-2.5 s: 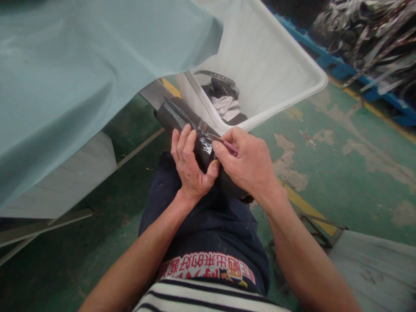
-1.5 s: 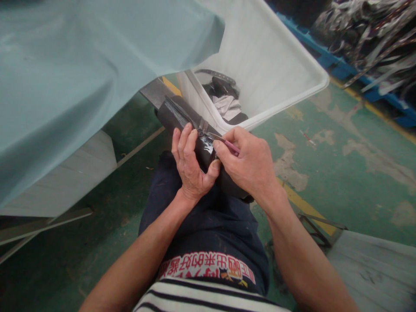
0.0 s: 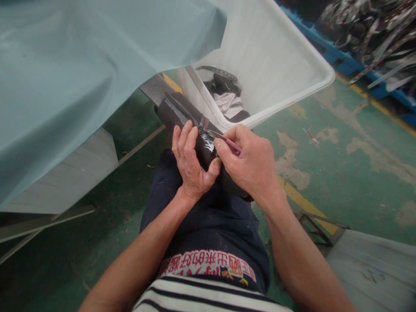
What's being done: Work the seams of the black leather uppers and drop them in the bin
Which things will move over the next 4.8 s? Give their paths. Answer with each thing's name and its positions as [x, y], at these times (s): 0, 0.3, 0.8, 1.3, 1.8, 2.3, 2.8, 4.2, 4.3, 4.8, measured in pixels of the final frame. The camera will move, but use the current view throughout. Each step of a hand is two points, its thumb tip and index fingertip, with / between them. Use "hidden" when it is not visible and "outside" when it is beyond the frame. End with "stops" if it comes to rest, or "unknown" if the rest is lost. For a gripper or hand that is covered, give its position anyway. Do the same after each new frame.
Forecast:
purple-handled thread snips: [226, 140] [226, 139] [227, 140] [227, 140] [228, 140] [227, 139] [226, 136] [232, 141] [234, 140] [232, 134]
right hand: [219, 140]/[221, 147] [219, 140]/[221, 146] [220, 139]/[222, 146] [219, 139]/[222, 146] [220, 141]/[222, 146] [220, 139]/[222, 146] [218, 139]/[221, 148] [220, 137]/[224, 146] [220, 136]/[224, 147] [217, 132]/[220, 142]

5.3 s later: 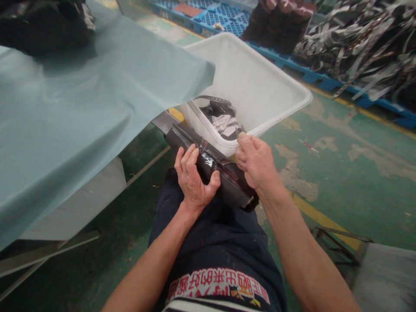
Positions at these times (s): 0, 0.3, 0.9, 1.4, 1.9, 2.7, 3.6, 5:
purple-handled thread snips: [228, 171] [228, 171] [235, 164] [233, 163] [235, 163] [229, 155] [229, 153] [226, 154]
left hand: [218, 172]/[201, 150] [217, 172]/[200, 150] [217, 173]/[200, 150] [218, 173]/[200, 150] [217, 173]/[200, 150] [216, 172]/[200, 149] [216, 173]/[200, 150] [217, 163]/[204, 172]
right hand: [231, 134]/[238, 150] [230, 152]/[236, 162] [226, 164]/[230, 171] [226, 164]/[229, 171] [226, 165]/[229, 171] [222, 161]/[219, 161] [218, 159]/[223, 167] [219, 162]/[226, 168]

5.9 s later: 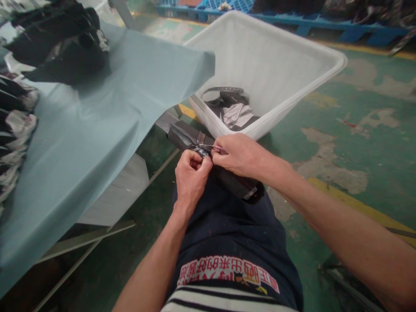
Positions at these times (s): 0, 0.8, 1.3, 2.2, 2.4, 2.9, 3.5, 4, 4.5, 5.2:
purple-handled thread snips: [214, 147] [215, 142] [226, 159] [223, 158] [222, 158] [222, 157] [217, 154] [219, 152] [231, 145] [218, 145]
right hand: [216, 154]/[217, 160] [214, 149]/[220, 158] [226, 162]/[227, 164] [224, 160]/[225, 160] [223, 159]/[224, 160] [222, 160]/[223, 160] [218, 157]/[222, 157] [215, 154]/[216, 155] [216, 154]/[222, 150] [216, 153]/[219, 149]

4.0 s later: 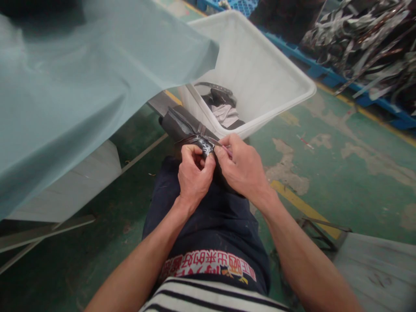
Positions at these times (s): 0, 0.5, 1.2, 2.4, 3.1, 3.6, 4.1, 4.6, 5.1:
purple-handled thread snips: [222, 146] [237, 141] [220, 138] [215, 137] [215, 140] stops
left hand: [210, 156]/[200, 154] [210, 155]/[199, 154] [211, 155]/[198, 155] [210, 155]/[198, 156] [209, 157]/[198, 157] [201, 147]/[199, 160] [210, 146]/[197, 159] [207, 148]/[197, 160] [207, 148]/[197, 160]
right hand: [219, 147]/[218, 148] [222, 147]/[226, 144] [217, 147]/[219, 143] [216, 146]/[217, 150] [211, 146]/[215, 149] [214, 147]/[214, 148] [215, 148]/[214, 148] [215, 148]/[215, 149] [215, 146]/[213, 146]

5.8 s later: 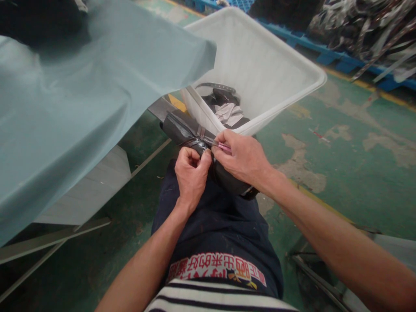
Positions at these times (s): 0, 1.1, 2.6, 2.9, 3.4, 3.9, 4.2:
purple-handled thread snips: [218, 145] [220, 143] [226, 141] [228, 141] stops
right hand: [217, 148]/[215, 147] [217, 147]/[217, 144] [218, 142]/[220, 144] [219, 141]/[222, 144] stops

